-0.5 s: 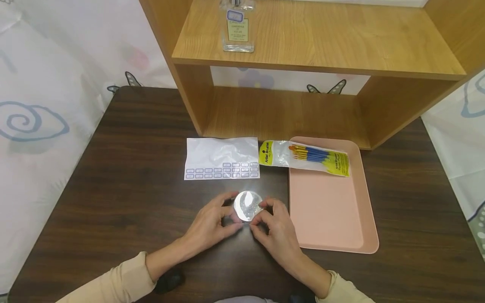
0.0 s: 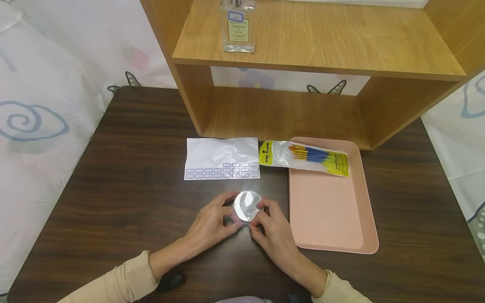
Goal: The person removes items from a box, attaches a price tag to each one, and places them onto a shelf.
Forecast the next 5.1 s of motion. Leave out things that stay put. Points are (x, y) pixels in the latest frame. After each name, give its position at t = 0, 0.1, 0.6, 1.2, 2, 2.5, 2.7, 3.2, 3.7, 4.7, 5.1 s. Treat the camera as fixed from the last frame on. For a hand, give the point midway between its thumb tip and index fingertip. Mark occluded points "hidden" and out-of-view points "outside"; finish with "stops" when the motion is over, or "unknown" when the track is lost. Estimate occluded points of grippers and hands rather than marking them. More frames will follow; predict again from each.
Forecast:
left hand: (233, 225) (233, 225) (233, 223) (233, 223) (233, 222) (233, 223) (233, 222) (232, 221) (231, 217) (190, 136) (183, 105)
right hand: (248, 225) (248, 225) (249, 223) (250, 223) (250, 223) (250, 222) (250, 221) (249, 217) (247, 208) (246, 201) (246, 199)

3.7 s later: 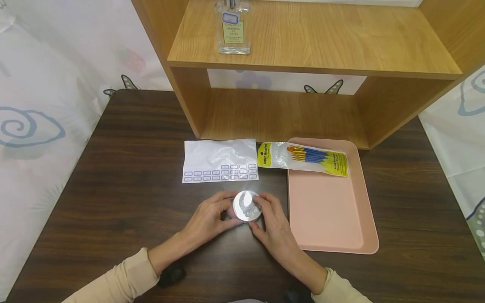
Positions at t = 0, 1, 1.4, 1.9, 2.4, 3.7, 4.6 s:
clear round jar of metal pins: (247, 206) (247, 202) (247, 201) (248, 201) (249, 201) (284, 179) (330, 52)
small blue-bordered price sticker: hidden hidden hidden hidden hidden (283, 195) (324, 62)
left hand: (230, 219) (187, 139) (179, 107) (184, 101) stops
right hand: (246, 211) (245, 203) (245, 201) (245, 201) (245, 200) (287, 179) (334, 53)

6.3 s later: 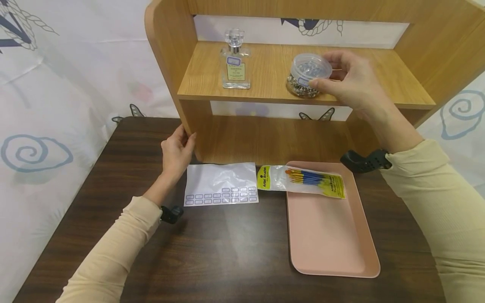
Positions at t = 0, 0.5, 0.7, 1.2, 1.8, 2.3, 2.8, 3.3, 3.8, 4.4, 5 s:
right hand: (308, 73) (307, 71) (307, 71) (306, 70) (309, 66) (324, 65) (356, 93) (363, 142) (358, 172) (350, 185) (349, 187)

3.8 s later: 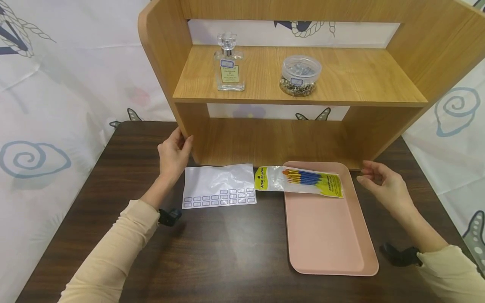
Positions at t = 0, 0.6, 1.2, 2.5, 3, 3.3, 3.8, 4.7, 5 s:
yellow packet of paintbrushes: (297, 181) (297, 181) (297, 181) (297, 181) (301, 181) (299, 182) (291, 192) (263, 217) (256, 220)
left hand: (184, 132) (184, 132) (180, 131) (264, 186) (266, 186) (265, 188) (253, 198) (213, 225) (206, 230)
right hand: (354, 170) (347, 184) stops

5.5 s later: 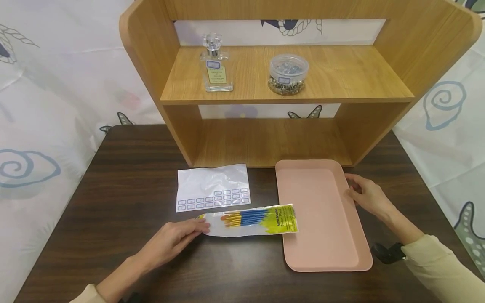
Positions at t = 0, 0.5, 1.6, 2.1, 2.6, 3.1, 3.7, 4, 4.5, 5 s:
yellow packet of paintbrushes: (248, 221) (237, 228) (226, 232) stops
left hand: (197, 234) (190, 234) (184, 239) (185, 230) (169, 179) (173, 179) stops
right hand: (338, 183) (338, 183) (338, 183) (338, 183) (338, 183) (337, 184) (309, 161) (257, 168) (241, 176) (241, 179)

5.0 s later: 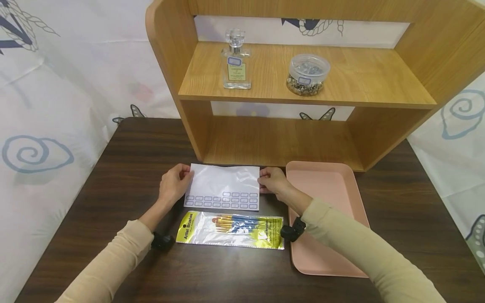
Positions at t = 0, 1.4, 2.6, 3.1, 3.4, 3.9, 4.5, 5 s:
white sheet of price labels: (224, 187) (231, 173) (239, 180) (239, 180) (240, 181) (241, 179) (224, 182) (223, 187)
small blue-bordered price sticker: (227, 194) (237, 178) hidden hidden hidden hidden (263, 189) (262, 186)
left hand: (185, 172) (187, 165) (197, 169) (198, 170) (199, 170) (198, 172) (183, 171) (183, 174)
right hand: (251, 178) (239, 184) (236, 185) (237, 185) (239, 185) (240, 183) (256, 189) (255, 185)

